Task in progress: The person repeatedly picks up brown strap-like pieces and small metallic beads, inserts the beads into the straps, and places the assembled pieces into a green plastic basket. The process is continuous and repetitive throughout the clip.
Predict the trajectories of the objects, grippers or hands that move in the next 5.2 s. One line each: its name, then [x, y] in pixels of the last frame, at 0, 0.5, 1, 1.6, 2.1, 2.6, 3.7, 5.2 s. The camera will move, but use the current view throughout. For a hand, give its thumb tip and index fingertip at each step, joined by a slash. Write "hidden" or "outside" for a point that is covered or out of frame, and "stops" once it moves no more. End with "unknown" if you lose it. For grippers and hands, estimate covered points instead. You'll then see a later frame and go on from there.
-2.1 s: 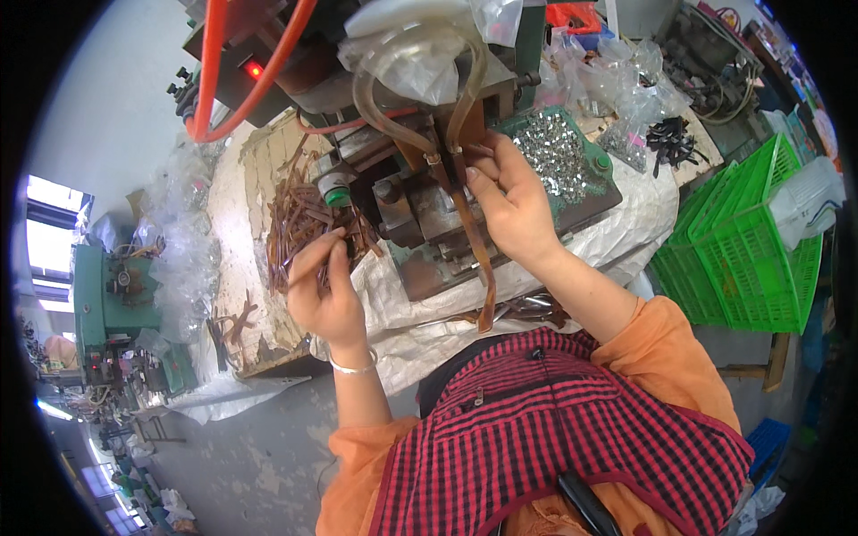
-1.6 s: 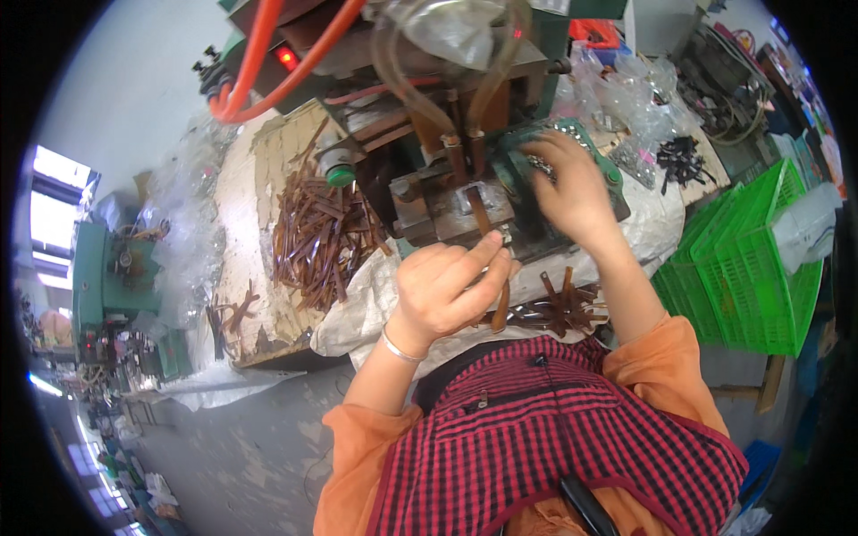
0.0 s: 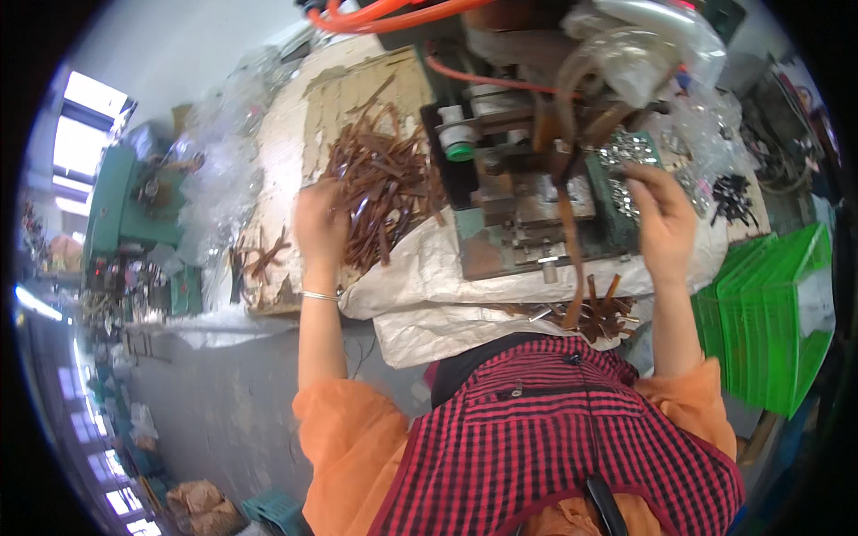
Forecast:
brown plastic strip: hidden [350, 184] [581, 280] stops
brown plastic strip: hidden hidden hidden hidden hidden [322, 194] [558, 259] hidden
left hand: [334, 203]/[338, 187] [361, 174]/[359, 155] [574, 284]/[595, 254] [587, 282]/[601, 258] [340, 212]/[339, 203] [326, 206]/[323, 194] [565, 269]/[579, 258] [348, 196]/[356, 186]
right hand: [633, 187]/[630, 173] [561, 172]/[567, 129] [624, 196]/[631, 179] [629, 184]/[632, 175] [640, 177]/[642, 164] [666, 217]/[666, 209] [610, 182]/[612, 159] [656, 210]/[655, 198]

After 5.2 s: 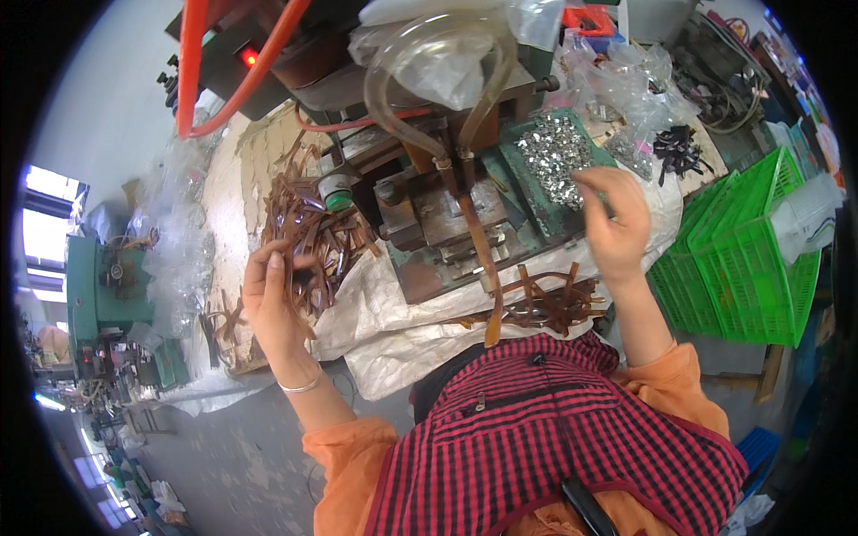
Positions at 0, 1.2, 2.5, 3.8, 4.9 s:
brown plastic strip: [300, 263] [476, 276] hidden hidden hidden
brown plastic strip: hidden hidden [288, 276] [462, 207] hidden
left hand: [279, 252]/[285, 240] [493, 267]/[495, 262] [298, 284]/[287, 281] [486, 244]/[489, 242] [303, 251]/[299, 241]
right hand: [584, 190]/[579, 177] [559, 175]/[561, 162] [577, 182]/[573, 169] [559, 168]/[564, 159] [608, 184]/[607, 171]

